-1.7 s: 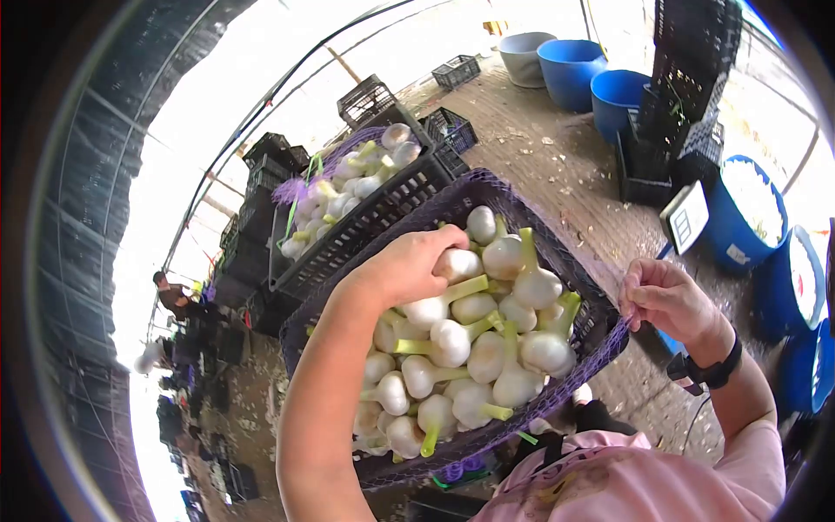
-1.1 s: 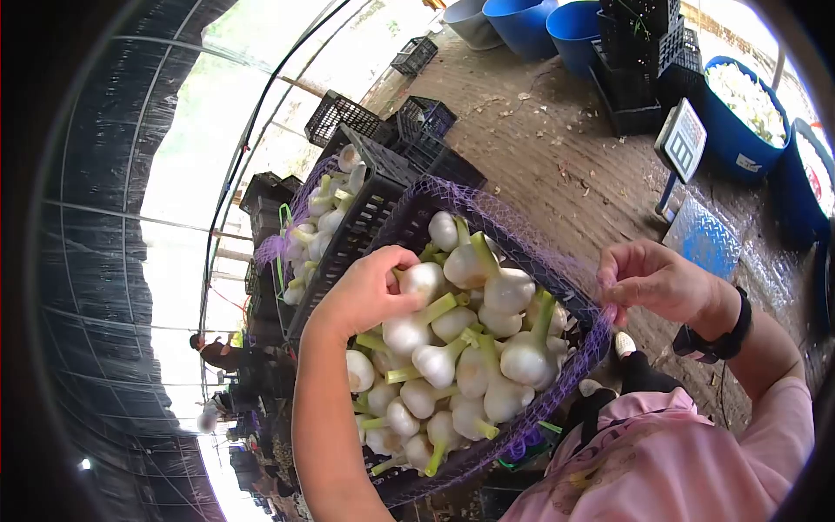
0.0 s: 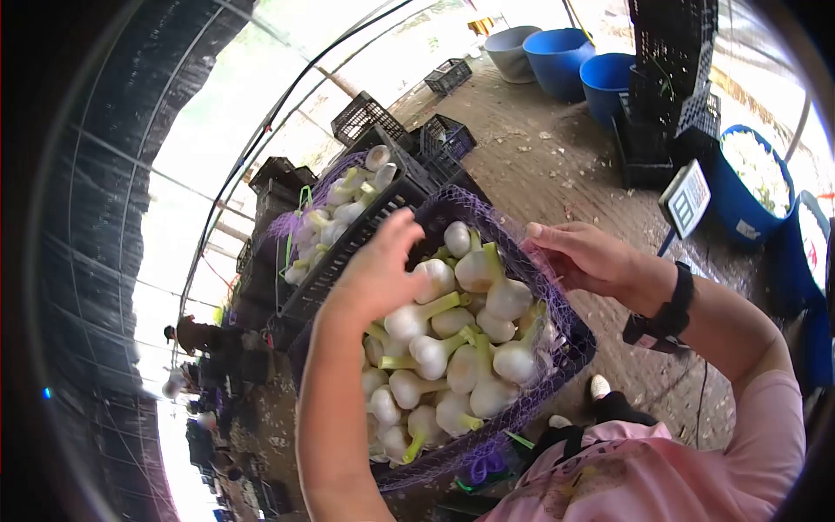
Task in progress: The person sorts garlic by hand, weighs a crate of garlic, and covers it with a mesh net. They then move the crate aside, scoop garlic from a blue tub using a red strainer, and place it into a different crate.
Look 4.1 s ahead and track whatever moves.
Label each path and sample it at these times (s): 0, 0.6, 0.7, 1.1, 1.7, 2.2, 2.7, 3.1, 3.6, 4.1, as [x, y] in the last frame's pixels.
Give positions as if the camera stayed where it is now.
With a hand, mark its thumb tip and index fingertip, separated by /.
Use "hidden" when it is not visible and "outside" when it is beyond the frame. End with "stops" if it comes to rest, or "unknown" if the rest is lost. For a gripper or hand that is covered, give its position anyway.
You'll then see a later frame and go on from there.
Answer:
purple mesh net bag: [538, 300] [531, 263] [511, 252] [435, 331] [417, 344] [343, 406] [374, 397] [356, 428] [355, 434] [375, 412]
left hand: [417, 269]/[413, 228] [253, 424]/[250, 413] [265, 423]/[267, 414] [297, 395]/[321, 393] [275, 362]/[277, 361] [221, 472]/[222, 468] [279, 485]/[276, 471] [340, 493]/[343, 492] [271, 476]/[288, 479] [375, 496]/[335, 488]
right hand: [528, 239]/[531, 254] [547, 223]/[555, 225] [541, 194]/[551, 195] [433, 165]/[454, 177] [431, 172]/[443, 176] [452, 222]/[462, 232] [509, 454]/[492, 353] [445, 465]/[424, 408] [456, 469]/[432, 415] [459, 464]/[439, 427]

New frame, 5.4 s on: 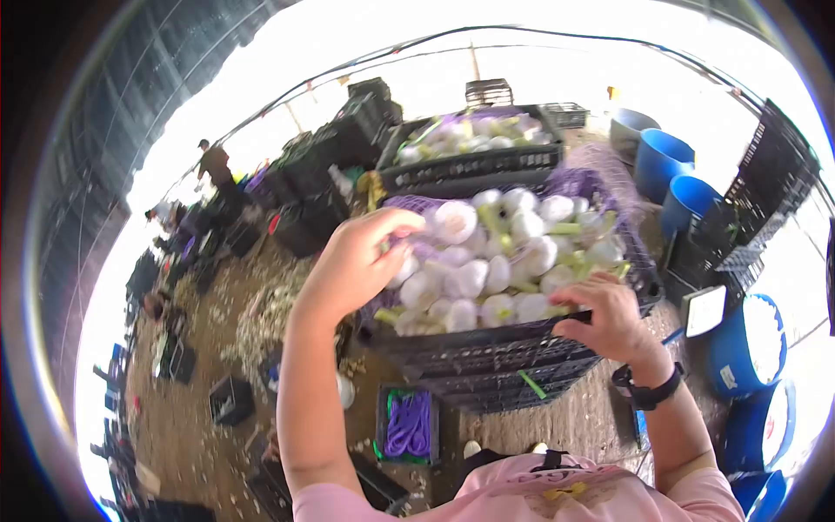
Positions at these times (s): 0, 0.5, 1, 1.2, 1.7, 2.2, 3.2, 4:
purple mesh net bag: [502, 254] [517, 266] [490, 287] [531, 236] stops
green plastic string: hidden hidden hidden hidden hidden [401, 393] [324, 428] [671, 291]
left hand: [410, 252]/[414, 227] [474, 299]/[471, 270] [309, 248]/[312, 221] [252, 321]/[252, 311] [420, 479]/[419, 480] outside [354, 469]/[353, 464] [470, 283]/[443, 201]
right hand: [559, 329]/[563, 305] [573, 268]/[571, 265] [567, 302]/[559, 290] [467, 400]/[485, 356] [404, 432]/[406, 428] [409, 408]/[406, 401] [302, 440]/[295, 441] [604, 227]/[590, 147]

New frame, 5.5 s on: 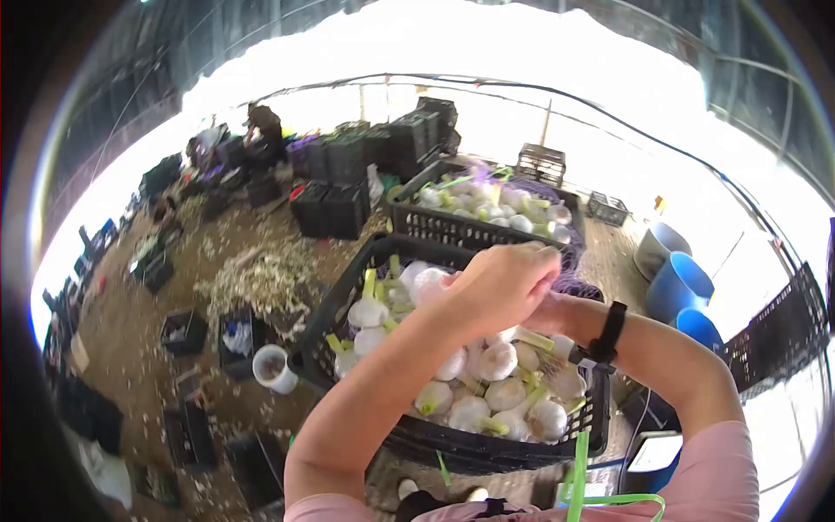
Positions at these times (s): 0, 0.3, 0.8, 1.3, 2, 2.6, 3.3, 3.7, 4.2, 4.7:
purple mesh net bag: [555, 287] [515, 279] [529, 281] [533, 278] [534, 296] [512, 288] [523, 285] [495, 270] [453, 272] [468, 281]
green plastic string: [579, 485] [579, 485] [579, 485] [579, 485] [378, 491] [418, 371] [421, 337] [439, 324] [477, 327] [469, 330]
left hand: [543, 280]/[544, 274] [458, 313]/[454, 253] [499, 271]/[502, 270] [500, 265]/[503, 264] [266, 426]/[289, 426] [429, 272]/[428, 266] [445, 241]/[445, 223] [421, 354]/[415, 350] [554, 373]/[553, 364] [536, 371]/[539, 346]
right hand: [482, 318]/[471, 306] [480, 297]/[469, 310] [494, 327]/[470, 297] [470, 289]/[456, 291] [489, 279]/[469, 298] [483, 279]/[459, 297] [486, 281]/[468, 289] [469, 280]/[453, 292] [469, 323]/[464, 337] [466, 331]/[463, 340]

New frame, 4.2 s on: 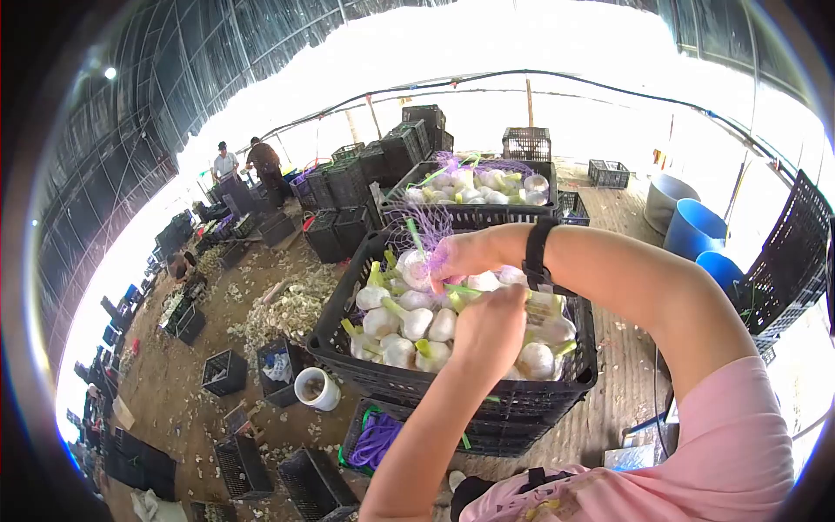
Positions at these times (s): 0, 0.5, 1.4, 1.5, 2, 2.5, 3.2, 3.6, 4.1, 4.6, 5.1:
purple mesh net bag: [431, 248] [446, 253] [412, 328] [414, 327] [423, 323] [458, 239] [456, 286] [475, 274] [464, 288] [461, 296] [456, 295]
green plastic string: [457, 288] [457, 296] [574, 344] [570, 347] [541, 236] [350, 265] [444, 314] [503, 344] [496, 342] [488, 350] [455, 249]
left hand: [521, 310]/[517, 302] [511, 315]/[512, 294] [573, 328]/[567, 310] [585, 333]/[585, 315] [588, 213]/[583, 221] [369, 273]/[367, 286] [409, 312]/[415, 307] [429, 273]/[430, 272] [442, 261]/[444, 256] [443, 265]/[447, 261] [460, 242]/[462, 245]
right hand: [443, 284]/[442, 296] [443, 291]/[444, 301] [434, 309]/[428, 303] [433, 310]/[428, 305] [435, 309]/[428, 304] [440, 260]/[434, 268] [473, 285]/[462, 280] [459, 281]/[446, 283] [472, 282]/[451, 280] [476, 287]/[458, 287] [484, 248]/[480, 248]

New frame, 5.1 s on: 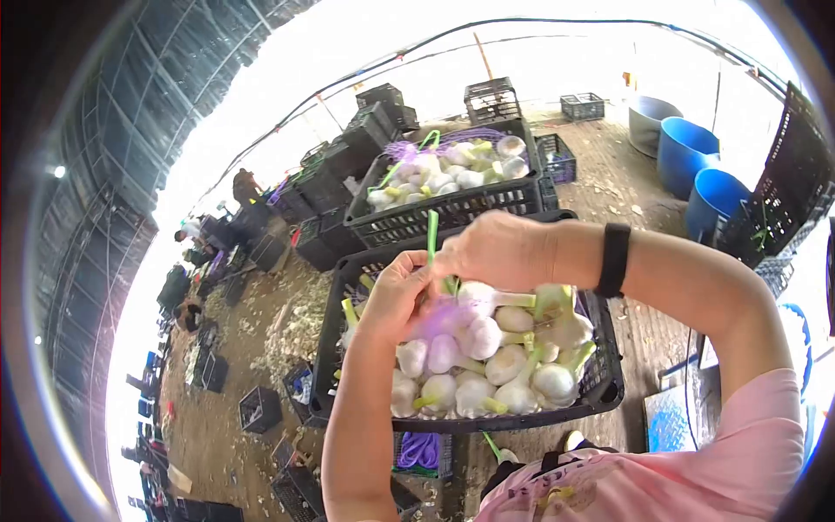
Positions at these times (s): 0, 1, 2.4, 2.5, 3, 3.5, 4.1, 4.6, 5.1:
purple mesh net bag: [446, 320] [461, 303] [312, 344] stops
green plastic string: [436, 254] [408, 323] [458, 300] stops
left hand: [433, 264]/[436, 266] [457, 299]/[447, 291] [659, 420]/[586, 408] [745, 357]/[708, 328] [675, 315]/[667, 304] [592, 244]/[591, 252] [540, 194]/[545, 204] [510, 105]/[513, 121] [502, 91]/[504, 93]
right hand: [460, 272]/[457, 271] [451, 263]/[453, 273] [776, 336]/[724, 368] [816, 275]/[793, 308] unknown

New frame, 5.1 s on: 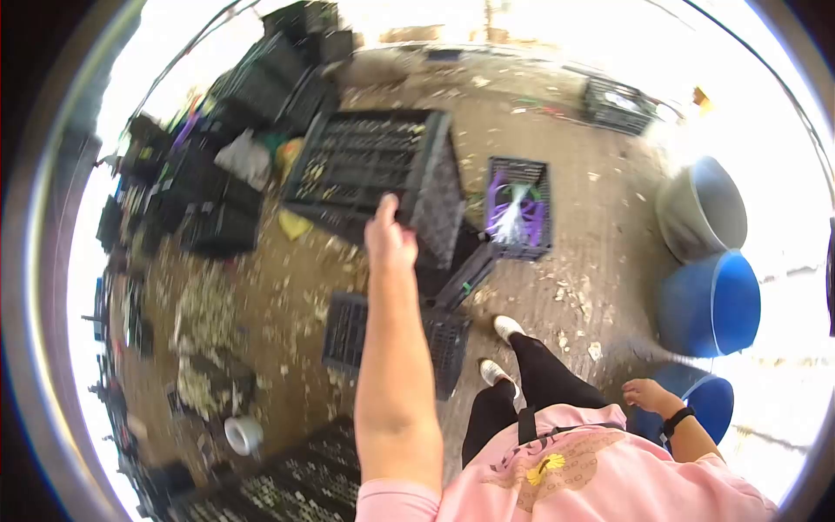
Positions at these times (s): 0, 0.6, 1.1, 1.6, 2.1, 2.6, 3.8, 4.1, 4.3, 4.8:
empty black plastic crate: [378, 183] [421, 433] [499, 504] outside outside outside outside outside stops
left hand: [387, 197]/[398, 194] [445, 504]/[432, 485] outside outside outside outside outside outside outside outside
right hand: [627, 399]/[624, 392] [523, 258]/[520, 260] [462, 360]/[462, 360] [440, 385]/[446, 379] [354, 515]/[361, 510] outside outside outside outside outside

